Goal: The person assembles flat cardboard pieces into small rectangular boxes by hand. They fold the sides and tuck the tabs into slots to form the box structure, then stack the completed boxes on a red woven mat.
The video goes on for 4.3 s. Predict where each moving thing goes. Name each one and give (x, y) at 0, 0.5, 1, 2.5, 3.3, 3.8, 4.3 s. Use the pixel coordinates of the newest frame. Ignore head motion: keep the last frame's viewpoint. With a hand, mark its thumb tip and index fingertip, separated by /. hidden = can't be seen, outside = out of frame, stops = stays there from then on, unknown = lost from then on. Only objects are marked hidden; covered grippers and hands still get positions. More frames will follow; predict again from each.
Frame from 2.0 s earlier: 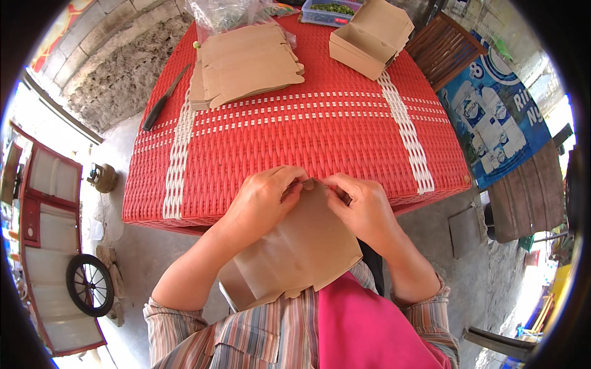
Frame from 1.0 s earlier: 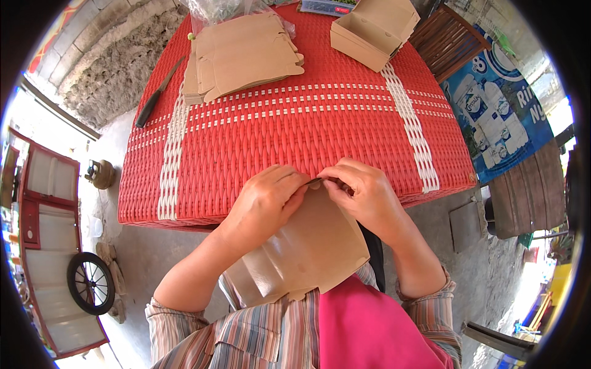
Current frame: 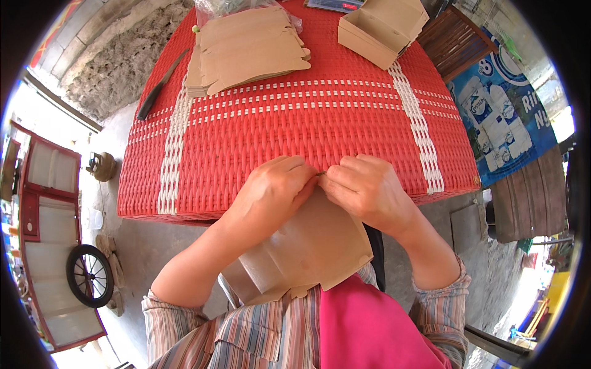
brown cardboard clamshell box: (298, 247) (300, 245) (301, 248) (308, 249) (311, 164) (312, 163) (295, 147)
left hand: (307, 184)/(309, 175) (308, 182)/(312, 175) (312, 187)/(312, 180) (306, 201)/(311, 181) (264, 222)/(265, 200) (257, 220)/(255, 210) (276, 209)/(280, 211)
right hand: (335, 194)/(335, 186) (331, 183)/(328, 170) (333, 189)/(331, 180) (331, 188)/(325, 179) (421, 115)/(420, 100) (315, 251)/(304, 244) (287, 254)/(286, 223)

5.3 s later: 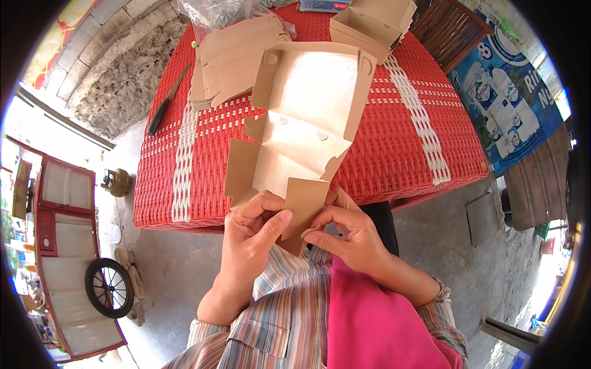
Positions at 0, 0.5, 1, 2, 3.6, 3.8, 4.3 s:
brown cardboard clamshell box: (300, 134) (307, 129) (297, 126) (334, 139) (303, 157) (298, 160) (283, 138)
left hand: (288, 211)/(290, 214) (295, 217)/(299, 217) (287, 205)/(292, 205) (291, 201)/(300, 170) (296, 201)/(297, 185) (294, 201)/(294, 183) (226, 197)/(223, 174)
right hand: (306, 242)/(313, 233) (310, 233)/(321, 232) (316, 222)/(319, 213) (352, 190)/(358, 154) (337, 198)/(328, 184) (334, 208)/(320, 183) (382, 183)/(402, 130)

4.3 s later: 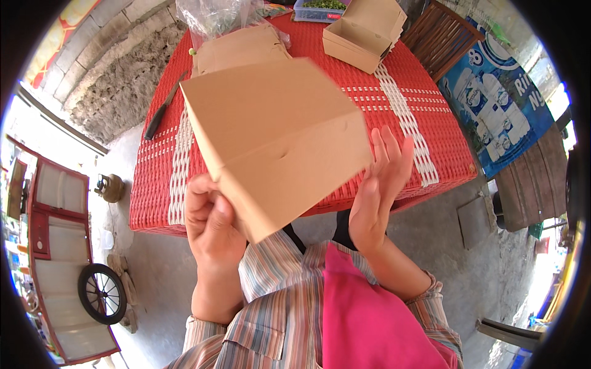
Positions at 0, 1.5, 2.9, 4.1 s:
brown cardboard clamshell box: (275, 143) (253, 167) (253, 164) (258, 167)
left hand: (223, 198)/(219, 176) (266, 213)/(265, 191) (264, 197)/(267, 203) (273, 201)/(277, 196)
right hand: (368, 183)/(387, 133) (289, 220)/(251, 212) (291, 215)/(295, 211) (297, 206)/(310, 180)

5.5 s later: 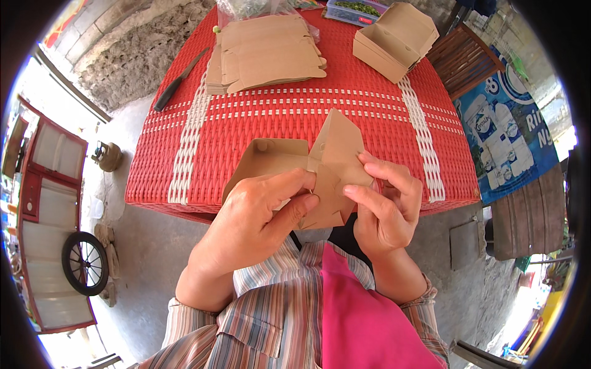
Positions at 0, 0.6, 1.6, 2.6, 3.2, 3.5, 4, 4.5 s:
brown cardboard clamshell box: (300, 171) (301, 165) (311, 153) (332, 186) (319, 209) (310, 217) (321, 222) (333, 225)
left hand: (310, 201)/(307, 195) (310, 205)/(315, 186) (271, 194)/(267, 172) (254, 165)/(280, 110) (256, 169)/(257, 130) (254, 172)/(260, 139) (271, 179)/(276, 153) (296, 188)/(309, 160)
right hand: (353, 186)/(345, 186) (336, 197)/(343, 185) (343, 199)/(353, 166) (413, 137)/(377, 112) (391, 179)/(364, 149) (370, 200)/(354, 160) (368, 173)/(362, 167) (379, 166)/(373, 170)

